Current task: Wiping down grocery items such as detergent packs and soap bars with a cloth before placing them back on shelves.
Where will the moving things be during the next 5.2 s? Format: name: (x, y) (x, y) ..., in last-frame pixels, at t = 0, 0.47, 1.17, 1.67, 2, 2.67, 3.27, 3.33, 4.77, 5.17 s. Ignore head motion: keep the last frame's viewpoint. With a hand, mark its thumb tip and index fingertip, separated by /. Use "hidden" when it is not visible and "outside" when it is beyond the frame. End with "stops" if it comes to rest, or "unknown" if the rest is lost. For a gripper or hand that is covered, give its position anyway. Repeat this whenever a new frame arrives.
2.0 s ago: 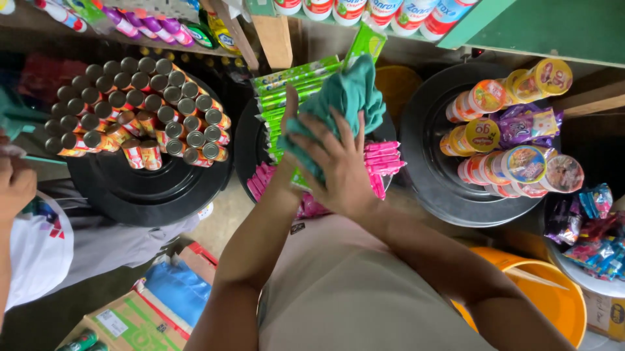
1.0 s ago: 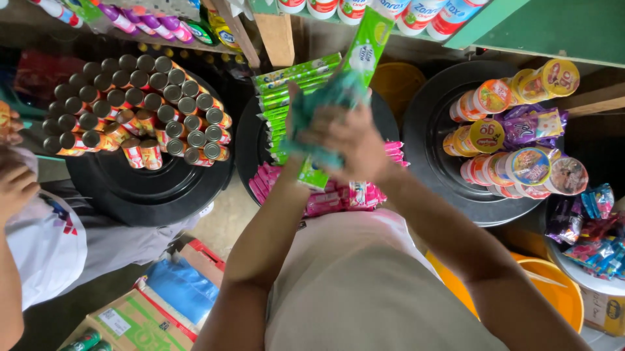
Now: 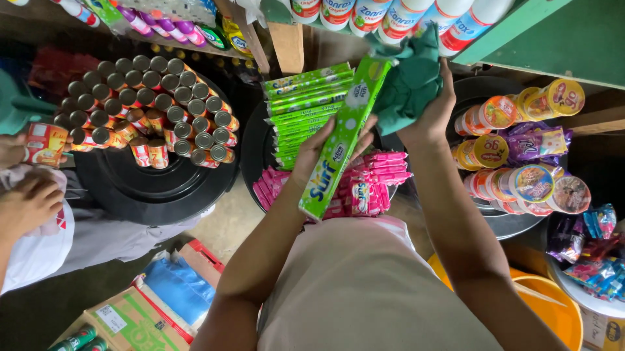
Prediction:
teal cleaning cloth: (408, 86) (411, 86) (351, 109) (337, 131) (372, 84) (318, 150) (317, 160) (320, 153) (394, 178) (403, 193)
green Surf detergent bar: (346, 137) (344, 134) (342, 134) (342, 120) (336, 136) (339, 104) (341, 110) (345, 106) (369, 98) (371, 170)
left hand: (330, 125)/(361, 110) (328, 113)/(366, 109) (336, 114)/(359, 105) (314, 117)/(342, 100) (318, 103)/(351, 89) (321, 79)/(352, 56) (325, 86)/(366, 71) (325, 88)/(365, 71) (357, 126)/(363, 98) (356, 188)/(368, 173)
right hand: (443, 59)/(411, 43) (453, 69)/(418, 51) (344, 142)/(337, 118) (312, 169)/(307, 138) (340, 113)/(342, 91) (304, 181)/(292, 157) (306, 195)/(291, 169) (309, 192)/(293, 166) (387, 163)/(389, 144) (389, 172)/(387, 163)

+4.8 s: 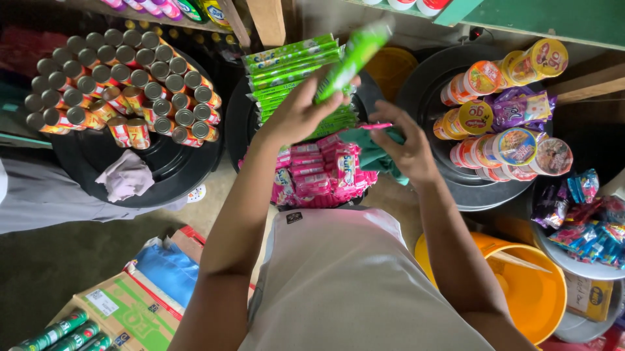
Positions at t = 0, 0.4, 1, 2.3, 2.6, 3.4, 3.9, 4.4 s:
teal cleaning cloth: (379, 151) (388, 166) (381, 159) outside hidden hidden outside (394, 121)
green Surf detergent bar: (352, 63) (355, 143) (333, 96) hidden hidden hidden hidden hidden
left hand: (339, 94)/(346, 64) (340, 161)/(352, 146) (281, 99)/(266, 78) unknown
right hand: (372, 136)/(374, 115) (374, 145)/(372, 136) (396, 127)/(382, 127) unknown

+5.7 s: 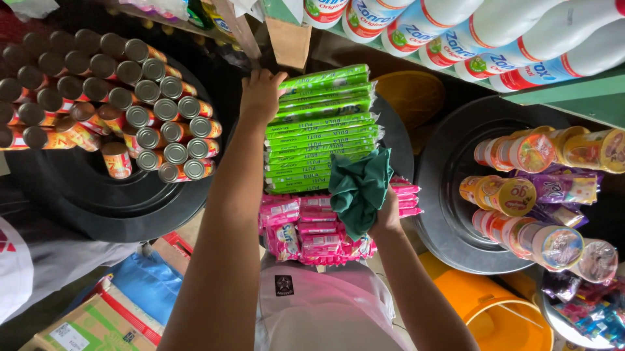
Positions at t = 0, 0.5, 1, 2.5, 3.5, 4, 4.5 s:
teal cleaning cloth: (358, 187) (364, 191) (394, 208) (375, 260) (326, 212) (438, 169) (443, 187)
green Surf detergent bar: (322, 80) (304, 120) (341, 222) (427, 201) (370, 188) (365, 211) (363, 229)
left hand: (280, 89)/(282, 76) (260, 149)/(261, 135) (293, 254)/(314, 226) (388, 192)/(435, 177) (338, 177)/(386, 161) (354, 165)/(409, 167) (353, 176)/(405, 169)
right hand: (377, 174)/(357, 170) (381, 174)/(359, 168) (408, 182)/(383, 164) (366, 314)/(363, 284) (305, 243)/(340, 207) (388, 202)/(435, 174) (382, 221)/(428, 187)

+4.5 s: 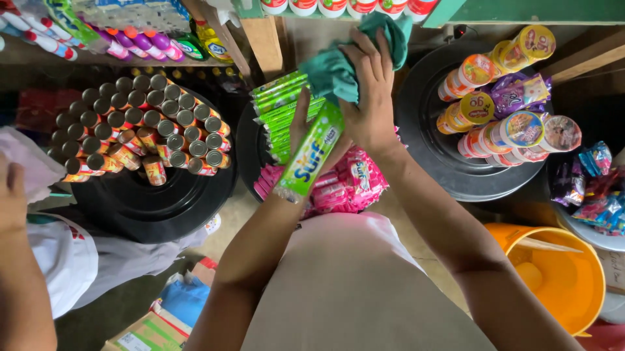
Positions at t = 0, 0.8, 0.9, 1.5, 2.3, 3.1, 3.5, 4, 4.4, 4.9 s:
teal cleaning cloth: (347, 60) (316, 113) (294, 144) (296, 140) (292, 163) (329, 60) (292, 142) (390, 54) (378, 127) (371, 135)
green Surf detergent bar: (324, 132) (324, 111) (324, 92) (324, 96) (324, 93) (316, 126) (321, 86) (320, 136) (314, 138) (319, 124)
left hand: (301, 90)/(337, 75) (296, 85)/(341, 74) (289, 84)/(337, 72) (306, 85)/(336, 78) (309, 85)/(339, 65) (295, 93)/(324, 80) (275, 80)/(319, 66) (305, 128)/(335, 86) (317, 114)/(307, 95) (316, 120)/(306, 93)
right hand: (324, 106)/(331, 59) (308, 152)/(313, 109) (291, 181)/(277, 145) (299, 176)/(293, 131) (313, 208)/(284, 177) (330, 107)/(319, 60) (302, 181)/(288, 143) (385, 55)/(380, 43) (398, 94)/(376, 99) (366, 121)/(364, 118)

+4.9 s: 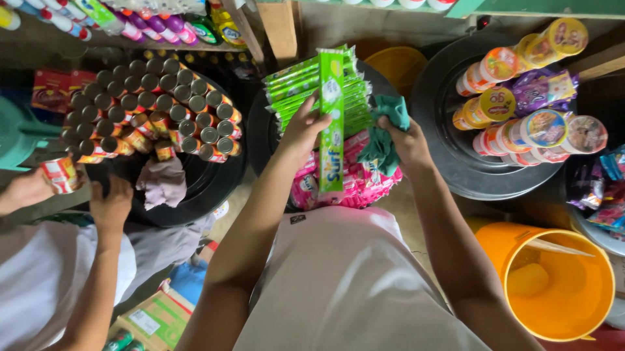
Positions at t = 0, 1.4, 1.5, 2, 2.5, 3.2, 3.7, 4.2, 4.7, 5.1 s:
teal cleaning cloth: (385, 135) (397, 142) (412, 129) (412, 168) (372, 167) (441, 126) outside hidden hidden outside
green Surf detergent bar: (332, 122) (343, 98) (349, 106) (357, 154) (316, 114) outside hidden hidden hidden hidden
left hand: (329, 118)/(320, 90) (343, 111)/(338, 69) (348, 116)/(347, 74) (338, 187)/(347, 142) (310, 130)/(337, 106) outside unknown
right hand: (381, 121)/(378, 117) (378, 137)/(374, 123) (396, 116)/(393, 95) (400, 150)/(394, 128) (363, 155)/(361, 138) (431, 93)/(464, 73) unknown

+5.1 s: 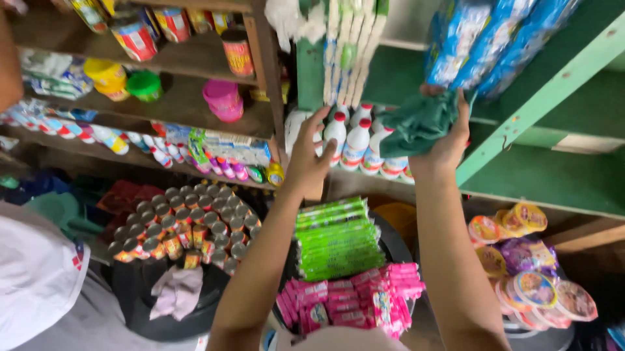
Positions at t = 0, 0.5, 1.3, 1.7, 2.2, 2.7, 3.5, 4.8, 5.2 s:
teal cleaning cloth: (422, 124) (412, 239) (448, 279) (448, 278) (412, 273) (369, 279) (369, 278) (334, 281) (371, 237)
green Surf detergent bar: hidden hidden (331, 231) (334, 226) (336, 222) (339, 243) (344, 267) (361, 253) (355, 264)
left hand: (335, 142)/(325, 110) (325, 231)/(321, 216) (307, 239)/(293, 235) (311, 231)/(302, 228) (324, 225)/(315, 221) (302, 248)/(298, 250) (331, 238)/(363, 237) (331, 252)/(354, 245) (341, 248)/(364, 241)
right hand: (460, 100)/(437, 87) (433, 220)/(419, 219) (460, 261)/(445, 256) (461, 259)/(446, 257) (429, 253)/(415, 256) (381, 252)/(361, 257) (368, 252)/(360, 250) (328, 303)/(321, 278) (358, 258)/(361, 241)

